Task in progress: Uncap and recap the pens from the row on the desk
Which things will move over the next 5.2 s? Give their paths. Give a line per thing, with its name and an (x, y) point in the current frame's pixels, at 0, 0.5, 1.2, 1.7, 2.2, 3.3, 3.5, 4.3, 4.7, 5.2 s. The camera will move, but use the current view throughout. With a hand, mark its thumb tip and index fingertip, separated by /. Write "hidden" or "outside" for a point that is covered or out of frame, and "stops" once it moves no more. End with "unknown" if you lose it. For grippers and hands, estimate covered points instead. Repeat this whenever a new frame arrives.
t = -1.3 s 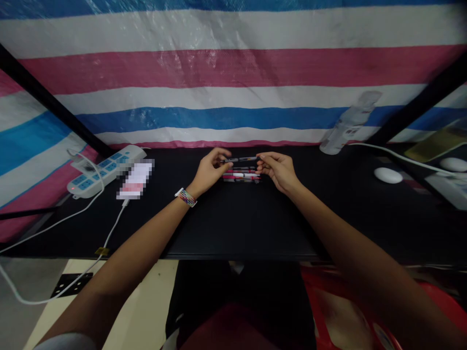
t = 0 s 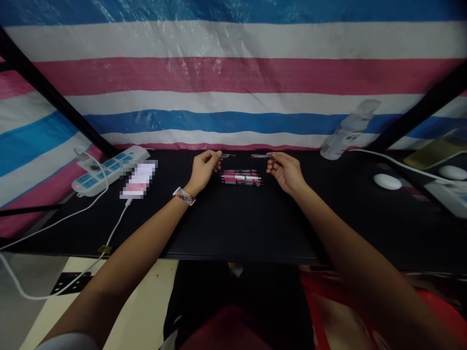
black gel pen: (257, 156) (258, 155) (245, 163) (247, 161) (246, 162) (248, 162) (250, 162) stops
clear pen cap: (224, 156) (226, 157) (231, 164) (232, 163) (232, 162) (234, 163) stops
left hand: (222, 149)/(220, 162) (224, 153)/(221, 161) (231, 159)/(232, 157) (232, 165)/(233, 152) (231, 159)/(231, 167) (233, 165)/(234, 161) (234, 165)/(233, 162) (240, 168)/(236, 164) stops
right hand: (269, 153)/(268, 154) (270, 152)/(269, 154) (258, 157)/(257, 159) (259, 157)/(258, 159) (257, 157)/(257, 159) (260, 154)/(259, 157) (263, 152)/(256, 155) (266, 150)/(259, 153) stops

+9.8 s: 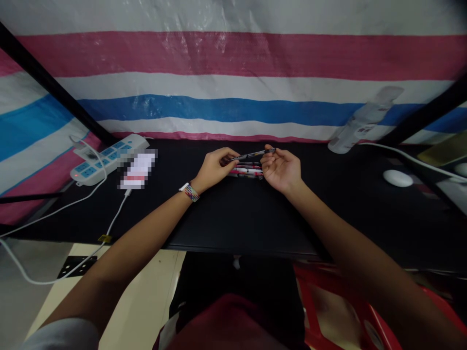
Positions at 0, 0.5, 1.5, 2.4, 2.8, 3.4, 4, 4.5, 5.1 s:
black gel pen: (255, 154) (254, 154) (255, 153) (251, 153) (248, 156) (247, 160) stops
left hand: (238, 161)/(240, 157) (237, 160)/(239, 157) (238, 160)/(240, 157) (233, 158)/(235, 154) (228, 157)/(233, 154) (225, 159)/(232, 158) (224, 159)/(231, 158) (225, 158)/(230, 156) (233, 153)/(237, 154)
right hand: (274, 147)/(268, 145) (274, 145)/(268, 145) (275, 145)/(267, 144) (265, 147)/(262, 148) (260, 154)/(255, 154) (259, 160)/(251, 159) (260, 161)/(251, 160) (262, 158)/(255, 154) (258, 160)/(252, 150)

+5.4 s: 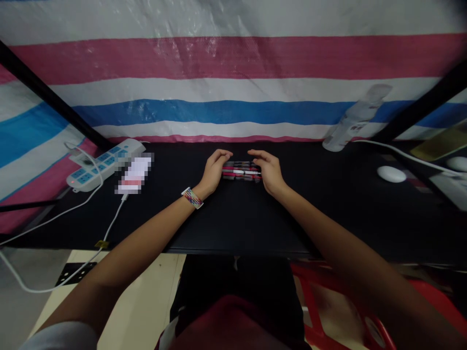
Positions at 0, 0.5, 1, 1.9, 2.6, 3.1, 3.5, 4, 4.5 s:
right hand: (254, 161)/(247, 152) (253, 160)/(247, 152) (254, 160)/(247, 152) (253, 160)/(247, 152) (253, 160)/(246, 153) (253, 161)/(247, 153) (253, 161)/(246, 154) (244, 170)/(239, 171) (235, 186)/(231, 187)

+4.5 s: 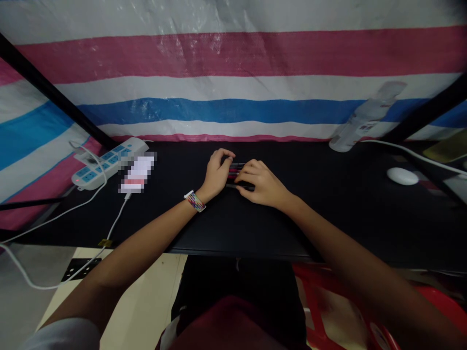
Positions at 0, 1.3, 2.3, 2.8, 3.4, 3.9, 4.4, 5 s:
black gel pen: (244, 188) (249, 155) (246, 155) stops
clear pen cap: (231, 186) (235, 155) (232, 156) stops
left hand: (229, 158)/(234, 158) (234, 155)/(234, 155) (233, 151)/(232, 158) (236, 157)/(232, 157) (233, 154)/(231, 155) (233, 151)/(229, 160) (231, 148)/(226, 166) (234, 152)/(230, 160)
right hand: (238, 186)/(234, 187) (262, 153)/(260, 155) (258, 150)/(258, 152) stops

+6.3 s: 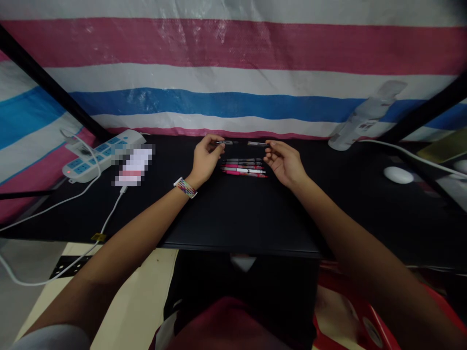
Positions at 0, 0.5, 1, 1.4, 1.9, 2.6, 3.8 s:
clear pen cap: (225, 143) (225, 143) (225, 141) (224, 142) (228, 143) (234, 149) (236, 152)
left hand: (224, 144)/(223, 141) (220, 141)/(223, 140) (220, 139)/(221, 140) (219, 140)/(221, 141) (224, 139)/(224, 147) (233, 147)/(232, 143) (235, 151)/(233, 149)

